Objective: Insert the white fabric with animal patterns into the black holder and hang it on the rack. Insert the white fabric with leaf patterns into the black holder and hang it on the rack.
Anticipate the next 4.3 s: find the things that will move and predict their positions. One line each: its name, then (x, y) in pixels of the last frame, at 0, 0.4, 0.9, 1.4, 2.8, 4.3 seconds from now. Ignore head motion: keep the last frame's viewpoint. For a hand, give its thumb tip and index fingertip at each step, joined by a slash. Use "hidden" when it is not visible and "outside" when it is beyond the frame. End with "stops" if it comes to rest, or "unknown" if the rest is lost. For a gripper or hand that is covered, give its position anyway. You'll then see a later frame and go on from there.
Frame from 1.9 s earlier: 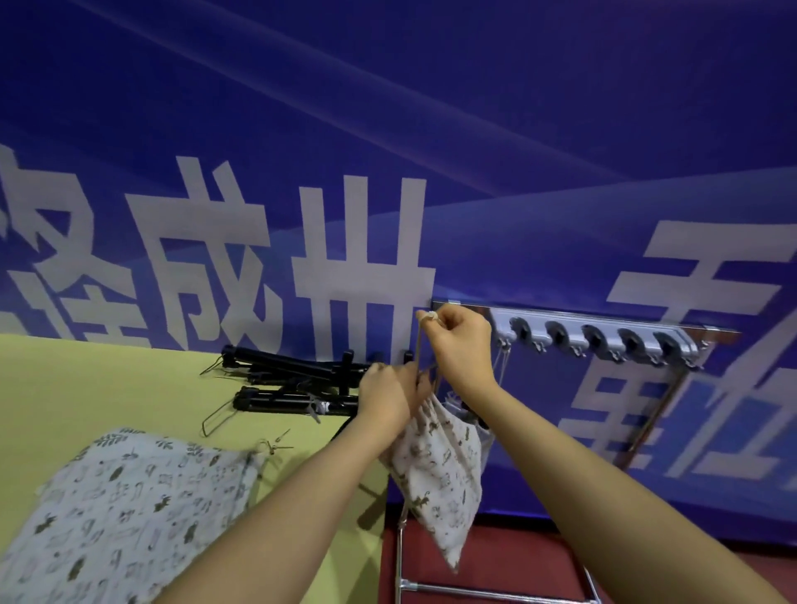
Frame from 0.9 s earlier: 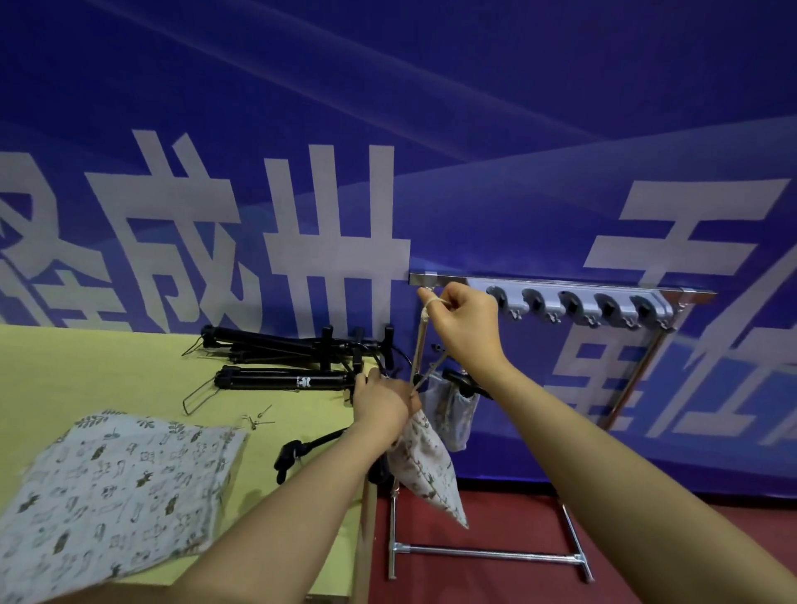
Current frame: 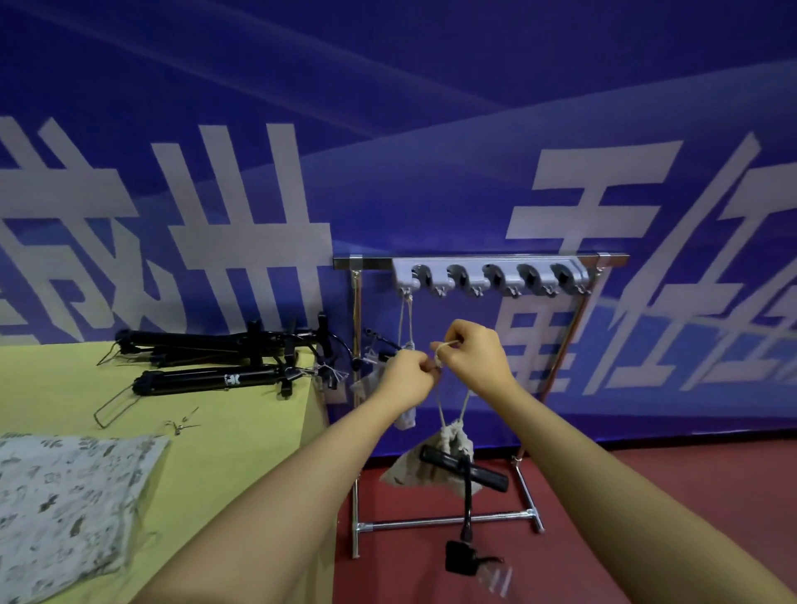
white animal-print drawstring bag with black pump: (430, 461) (467, 435) (427, 396) (441, 407) (433, 391) (433, 391)
white animal-print drawstring bag: (62, 511) (62, 511) hidden hidden outside (8, 490)
left hand: (435, 375)/(429, 385) (450, 344)/(455, 355) (430, 296)/(432, 304) (430, 309)/(435, 312) (127, 434)/(137, 433) (82, 403)/(98, 404)
right hand: (439, 348)/(450, 353) (464, 330)/(470, 334) (451, 288)/(447, 292) (452, 305)/(448, 310) (178, 419)/(168, 425) (123, 431)/(143, 405)

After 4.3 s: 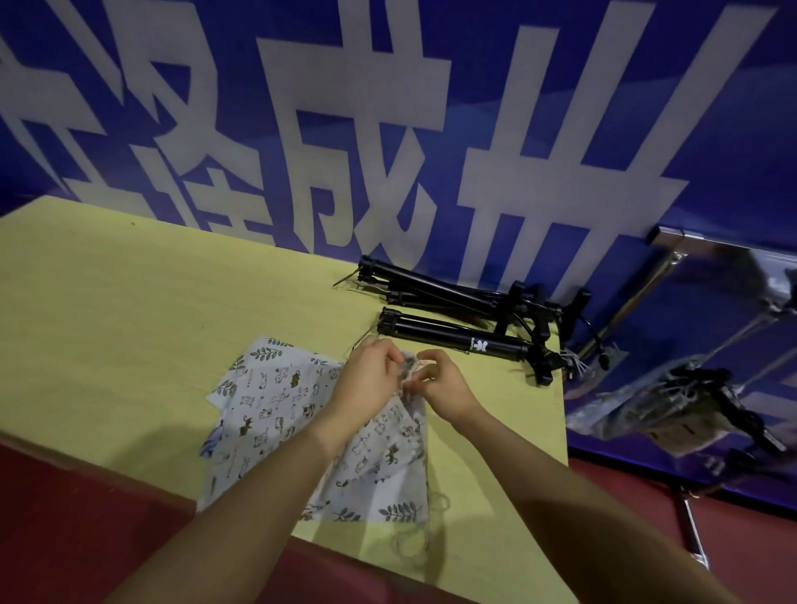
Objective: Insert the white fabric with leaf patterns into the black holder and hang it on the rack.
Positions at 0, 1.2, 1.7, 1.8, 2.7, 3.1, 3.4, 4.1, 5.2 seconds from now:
white animal-print drawstring bag: (318, 423) (320, 402) (321, 408) (319, 407) (346, 344) (345, 344) (341, 350) (366, 385) (295, 379)
black hand pump: (448, 289) (448, 289) (448, 289) (448, 289) (445, 292) (446, 285) (463, 279) (501, 327) (478, 291)
left hand: (389, 355)/(399, 358) (393, 392)/(396, 337) (378, 378)/(386, 316) (380, 371)/(386, 312) (399, 309)/(397, 273) (391, 314)/(391, 274) (382, 307)/(387, 274) (388, 341)/(368, 278) (406, 323)/(399, 302)
right hand: (407, 389)/(417, 360) (458, 388)/(458, 383) (394, 372)/(395, 373) (403, 361)/(403, 358) (447, 305)/(455, 281) (447, 292)/(451, 277) (458, 287)/(467, 266) (493, 343)/(496, 311) (449, 307)/(433, 277)

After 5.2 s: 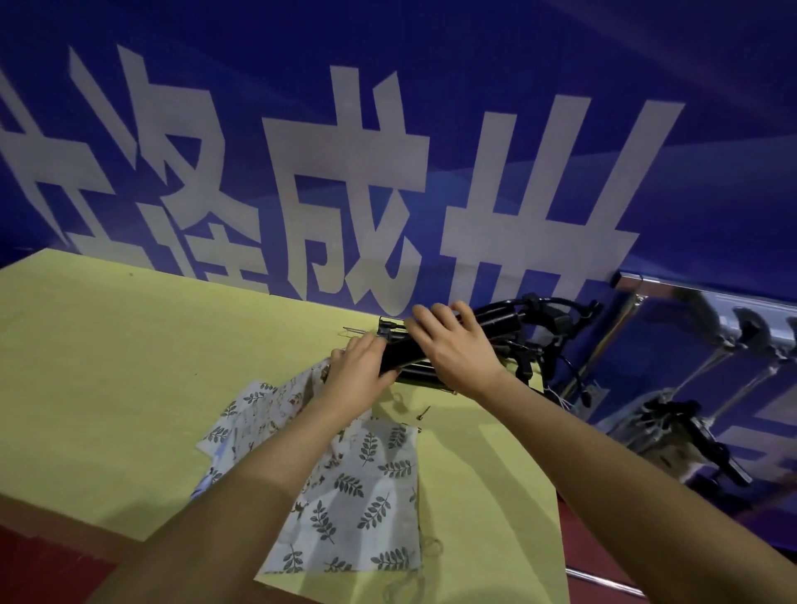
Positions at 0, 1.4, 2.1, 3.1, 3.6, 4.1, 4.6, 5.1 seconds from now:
white animal-print drawstring bag: (293, 417) (366, 421) (382, 424) (386, 409) (353, 411) (346, 428) (353, 423) (360, 421)
black hand pump: (461, 333) (370, 280) (387, 280) (416, 301) (388, 326) (379, 343) stops
left hand: (395, 364)/(388, 344) (356, 349)/(339, 346) (373, 349)/(356, 348) (360, 392)/(355, 333) (341, 316)/(344, 285) (343, 333)/(373, 282) (360, 330)/(371, 282) (366, 327)/(375, 282)
right hand: (435, 348)/(419, 321) (414, 375)/(412, 380) (387, 351)/(385, 363) (390, 317)/(402, 310) (371, 339)/(389, 323) (376, 368)/(381, 354) (393, 370)/(396, 339) (424, 328)/(417, 319)

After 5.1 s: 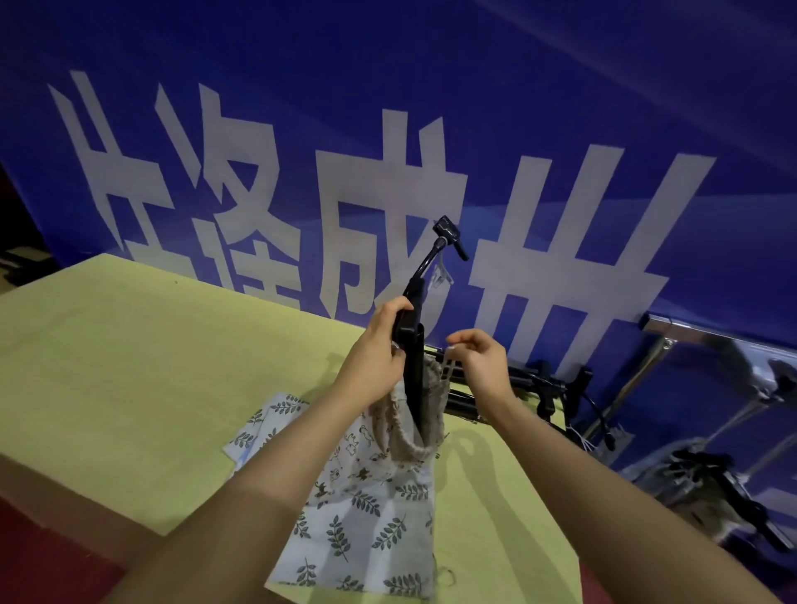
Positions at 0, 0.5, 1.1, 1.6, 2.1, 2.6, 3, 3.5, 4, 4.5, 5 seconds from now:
white animal-print drawstring bag: (386, 436) (400, 429) (408, 405) (402, 394) (491, 400) (661, 493) (760, 581) outside outside outside outside
black hand pump: (412, 359) (426, 357) (434, 327) (420, 303) (519, 280) (712, 384) (746, 474) outside outside outside outside
left hand: (398, 346)/(411, 304) (431, 317)/(427, 315) (451, 320)/(449, 319) (442, 315)/(419, 303) (575, 293)/(536, 282) outside/(751, 406) outside/(785, 496) outside outside outside outside
right hand: (453, 352)/(447, 342) (457, 338)/(455, 335) (470, 253)/(465, 283) (470, 218)/(481, 258) (610, 165)/(648, 221) outside outside outside outside outside outside

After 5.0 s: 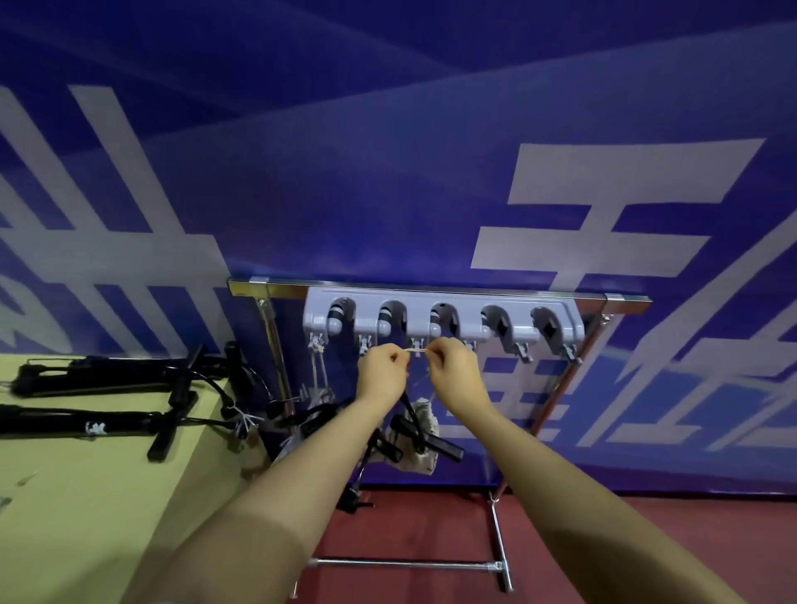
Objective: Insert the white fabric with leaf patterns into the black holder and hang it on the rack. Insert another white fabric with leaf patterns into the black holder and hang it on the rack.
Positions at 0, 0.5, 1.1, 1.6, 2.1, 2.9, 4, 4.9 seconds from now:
left hand: (401, 354)/(409, 369) (387, 378)/(394, 382) (210, 426)/(221, 428) outside outside outside outside outside
right hand: (433, 350)/(427, 358) (424, 378)/(421, 387) (263, 416)/(264, 425) (22, 487)/(15, 497) outside outside (53, 470)/(61, 465) outside

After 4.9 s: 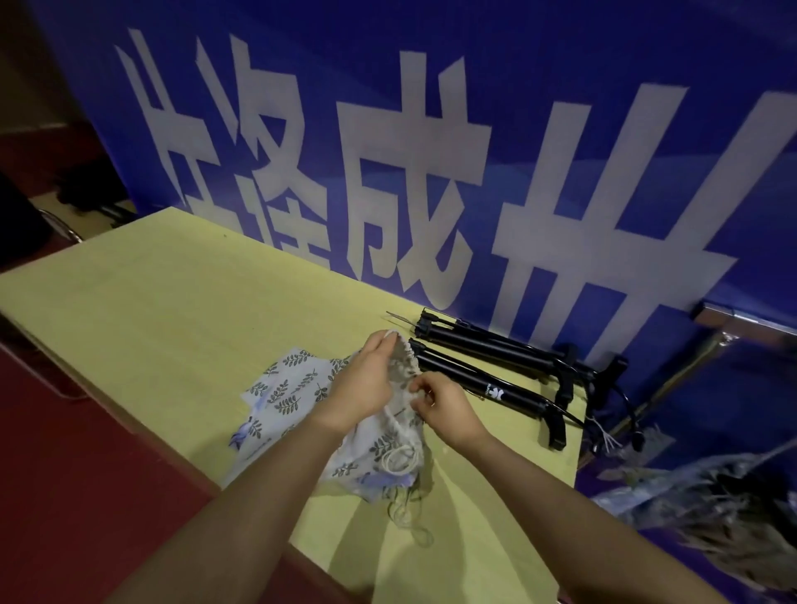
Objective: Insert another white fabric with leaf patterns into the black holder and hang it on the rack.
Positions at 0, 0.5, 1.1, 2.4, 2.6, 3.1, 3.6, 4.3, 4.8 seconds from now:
white leaf-print drawstring bag: (330, 417) (339, 408) (335, 416) (343, 404) (347, 404) (342, 405) (345, 400) (336, 392) (364, 397)
black hand pump with white label: (479, 384) (479, 384) (483, 384) (530, 384) (515, 408) (501, 402) (499, 347) (445, 263) (457, 272)
left hand: (374, 378)/(395, 327) (395, 368)/(408, 333) (416, 363)/(419, 341) (414, 376)/(420, 325) (398, 388)/(425, 326) (408, 387)/(440, 333) (442, 373)/(428, 347) (425, 332)/(404, 325) (431, 338)/(411, 321)
right hand: (419, 398)/(411, 393) (444, 366)/(444, 361) (478, 386)/(475, 371) (513, 402)/(519, 361) (503, 425)/(497, 390) (484, 405)/(467, 382) (471, 373)/(459, 342) (425, 402)/(429, 402) (511, 314)/(499, 316)

